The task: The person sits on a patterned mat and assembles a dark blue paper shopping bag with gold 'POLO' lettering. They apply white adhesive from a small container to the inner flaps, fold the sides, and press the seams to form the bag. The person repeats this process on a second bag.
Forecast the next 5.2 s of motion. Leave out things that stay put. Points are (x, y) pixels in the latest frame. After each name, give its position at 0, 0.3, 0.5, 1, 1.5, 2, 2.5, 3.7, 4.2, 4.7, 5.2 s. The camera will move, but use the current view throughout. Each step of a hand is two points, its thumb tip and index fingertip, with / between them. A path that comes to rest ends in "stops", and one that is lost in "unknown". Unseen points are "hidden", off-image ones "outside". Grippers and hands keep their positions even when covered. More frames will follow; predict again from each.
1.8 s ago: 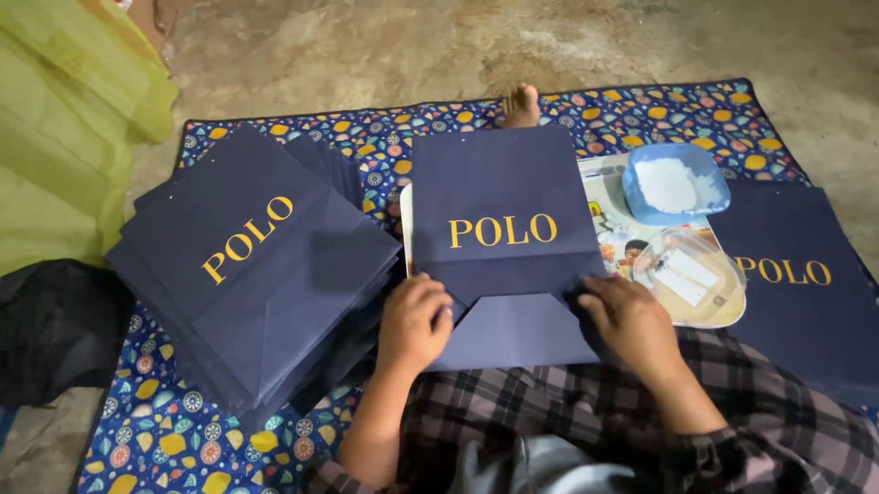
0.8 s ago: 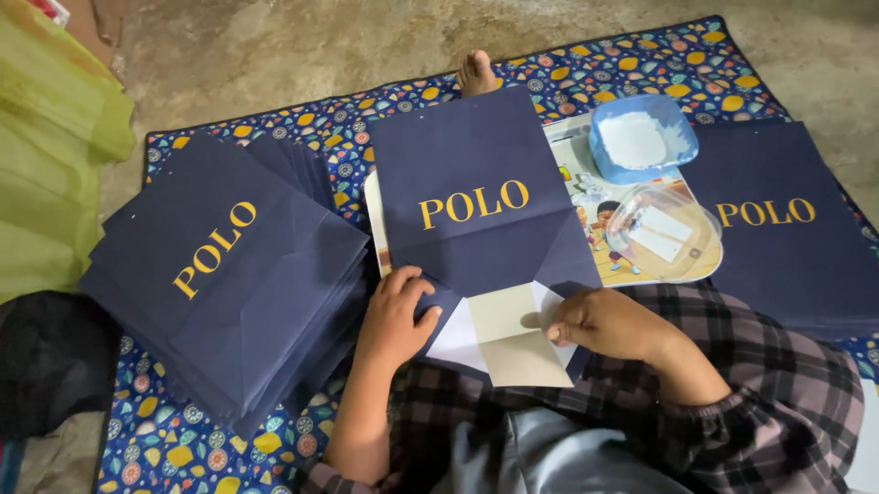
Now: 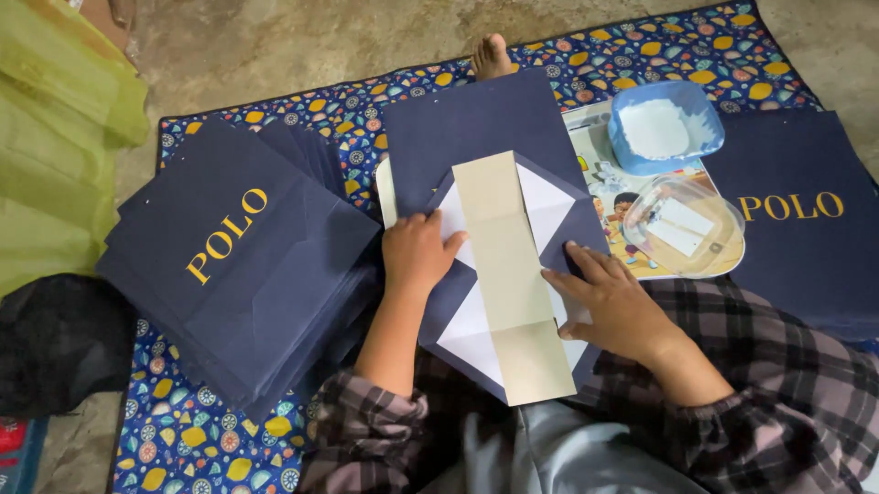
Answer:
thin glue applicator stick: (683, 229) (683, 229) (683, 229) (683, 229) (683, 229) (683, 229) (683, 229) (709, 187) (661, 128) (676, 123) (675, 144)
left hand: (461, 239)/(436, 215) (493, 283)/(442, 223) (487, 279)/(442, 226) (463, 270)/(463, 231) (467, 278)/(464, 268) (407, 279)/(401, 233) (413, 278)/(400, 229) stops
right hand: (563, 337)/(549, 277) (547, 303)/(555, 267) (539, 302)/(555, 257) (535, 332)/(537, 263) (644, 301)/(614, 250) (622, 307)/(607, 251) (505, 318)/(482, 279) (726, 201)/(725, 201) (683, 133)/(670, 123) (704, 100)/(712, 107) (708, 129)/(711, 143)

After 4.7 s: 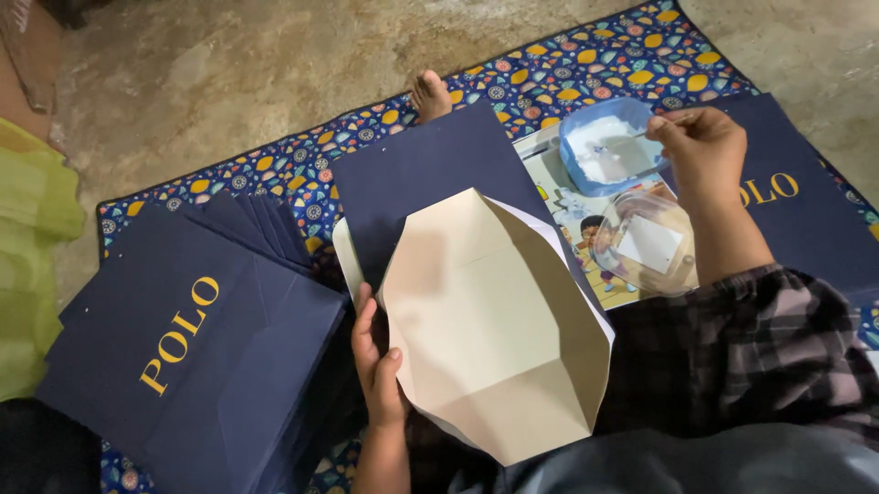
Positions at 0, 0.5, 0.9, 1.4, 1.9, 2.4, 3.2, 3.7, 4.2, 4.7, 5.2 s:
dark blue POLO paper bag: (464, 274) (463, 277) (463, 277) (463, 280) (464, 282) (452, 283) stops
thin glue applicator stick: (629, 140) (631, 161) (633, 153) (629, 164) (612, 186) (432, 341) (440, 389) (432, 352) (605, 162) (632, 153) (603, 188)
left hand: (396, 352)/(373, 302) (396, 354)/(373, 306) (395, 354)/(372, 305) (396, 355)/(372, 307) (397, 356)/(371, 307) (404, 344)/(377, 301) (410, 342)/(385, 300) (413, 341)/(389, 300) (409, 348)/(386, 304) stops
right hand: (652, 117)/(661, 122) (661, 144)/(667, 157) (662, 137)/(670, 146) (665, 146)/(667, 158) (647, 166)/(652, 179) (442, 330)/(441, 321) (453, 382)/(460, 380) (450, 340)/(462, 342) (619, 145)/(629, 149) (666, 130)/(668, 143) (640, 173)/(640, 179)

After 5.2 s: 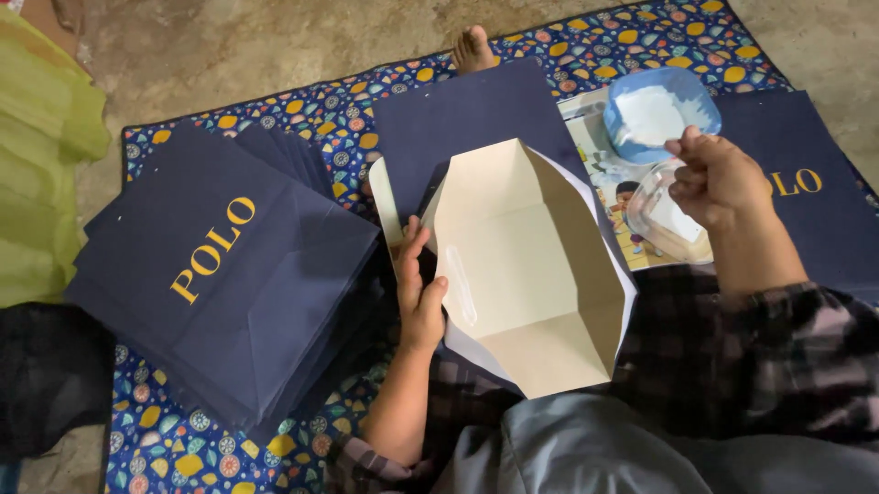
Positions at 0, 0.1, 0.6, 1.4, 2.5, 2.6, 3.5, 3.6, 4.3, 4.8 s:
thin glue applicator stick: (651, 145) (599, 186) (521, 249) (515, 233) (594, 283) (592, 279) (578, 247) (570, 222) (522, 264) (564, 217)
left hand: (440, 278)/(424, 232) (439, 275)/(424, 233) (466, 266)/(450, 223) (475, 270)/(468, 232) stops
right hand: (687, 136)/(688, 142) (636, 168)/(633, 179) (530, 247)/(535, 245) (529, 238)/(530, 232) (605, 282)/(606, 281) (597, 259)/(608, 250) (586, 236)/(584, 232) (576, 217)/(576, 213) (536, 266)/(536, 263) (574, 213)/(588, 222)

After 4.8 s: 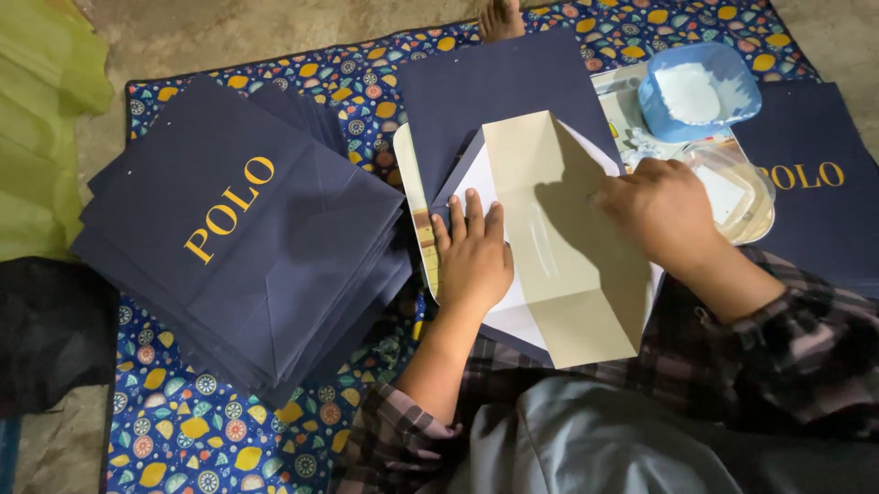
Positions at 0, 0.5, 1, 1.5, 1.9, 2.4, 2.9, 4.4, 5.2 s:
thin glue applicator stick: (596, 198) (616, 203) (638, 209) (663, 216) (723, 186) (712, 198) (708, 214) stops
left hand: (501, 245)/(495, 206) (503, 245)/(495, 206) (503, 246)/(495, 207) (503, 244)/(497, 204) (501, 245)/(497, 206) (502, 246)/(500, 206) (502, 248)/(498, 207) (545, 300)/(527, 232) (546, 301)/(525, 233)
right hand: (608, 194)/(621, 204) (633, 255)/(646, 251) (612, 208)/(622, 212) (707, 223)/(708, 226) (736, 191)/(744, 191) (708, 208)/(694, 198) (569, 227)/(577, 182) (589, 298)/(577, 244) (586, 296)/(577, 243)

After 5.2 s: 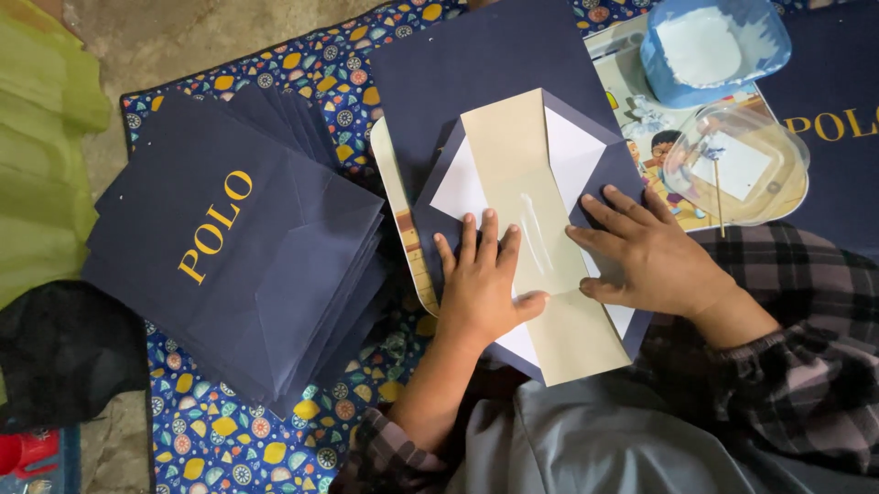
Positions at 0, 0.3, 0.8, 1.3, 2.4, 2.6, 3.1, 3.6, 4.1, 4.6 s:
thin glue applicator stick: (718, 193) (718, 193) (718, 193) (718, 193) (718, 193) (718, 193) (718, 193) (718, 193) (718, 193) (730, 146)
left hand: (541, 298)/(514, 227) (540, 294)/(513, 226) (538, 297)/(517, 230) (539, 298)/(519, 232) (541, 298)/(521, 233) (539, 297)/(522, 235) (538, 300)/(522, 236) (538, 299)/(525, 242) (540, 300)/(526, 239) (516, 272)/(520, 235)
right hand: (586, 289)/(574, 233) (584, 285)/(577, 235) (586, 285)/(572, 244) (540, 177)/(532, 173) (539, 180)/(538, 170) (530, 190)/(537, 173) (529, 187)/(537, 173) (531, 184)/(538, 173) (550, 215)/(544, 190) (698, 166)/(701, 165)

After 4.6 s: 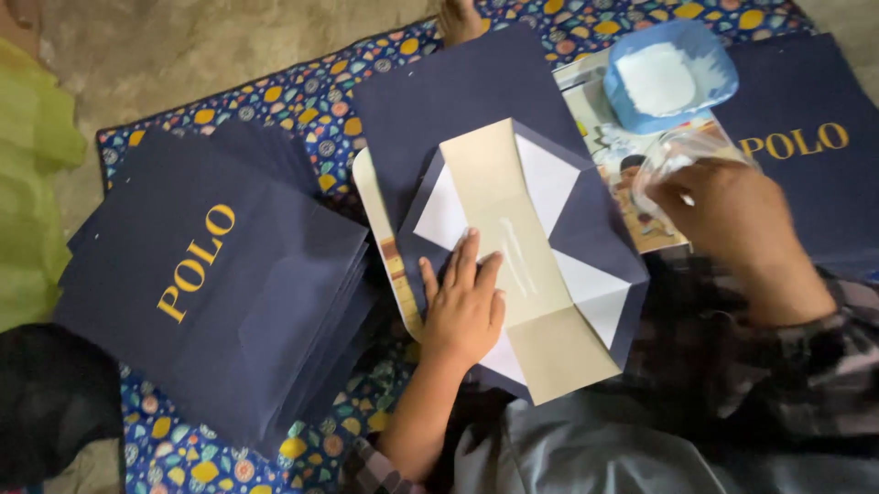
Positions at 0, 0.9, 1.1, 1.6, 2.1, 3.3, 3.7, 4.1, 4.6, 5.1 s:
thin glue applicator stick: (688, 168) (702, 86) (675, 83) (686, 70) (682, 78) (445, 181) (454, 170) (411, 228) (481, 150) (479, 147)
left hand: (498, 294)/(499, 258) (482, 250)/(467, 216) (482, 246)/(467, 214) (483, 248)/(468, 214) (484, 245)/(468, 213) (490, 247)/(470, 214) (491, 248)/(472, 215) (492, 250)/(481, 224) (491, 248)/(471, 211) (488, 248)/(469, 213)
right hand: (660, 188)/(664, 186) (728, 82)/(720, 80) (696, 79)/(687, 84) (707, 72)/(709, 65) (705, 78)/(708, 94) (479, 179)/(477, 170) (490, 173)/(487, 164) (446, 224)/(449, 216) (518, 149)/(515, 137) (508, 145)/(508, 137)

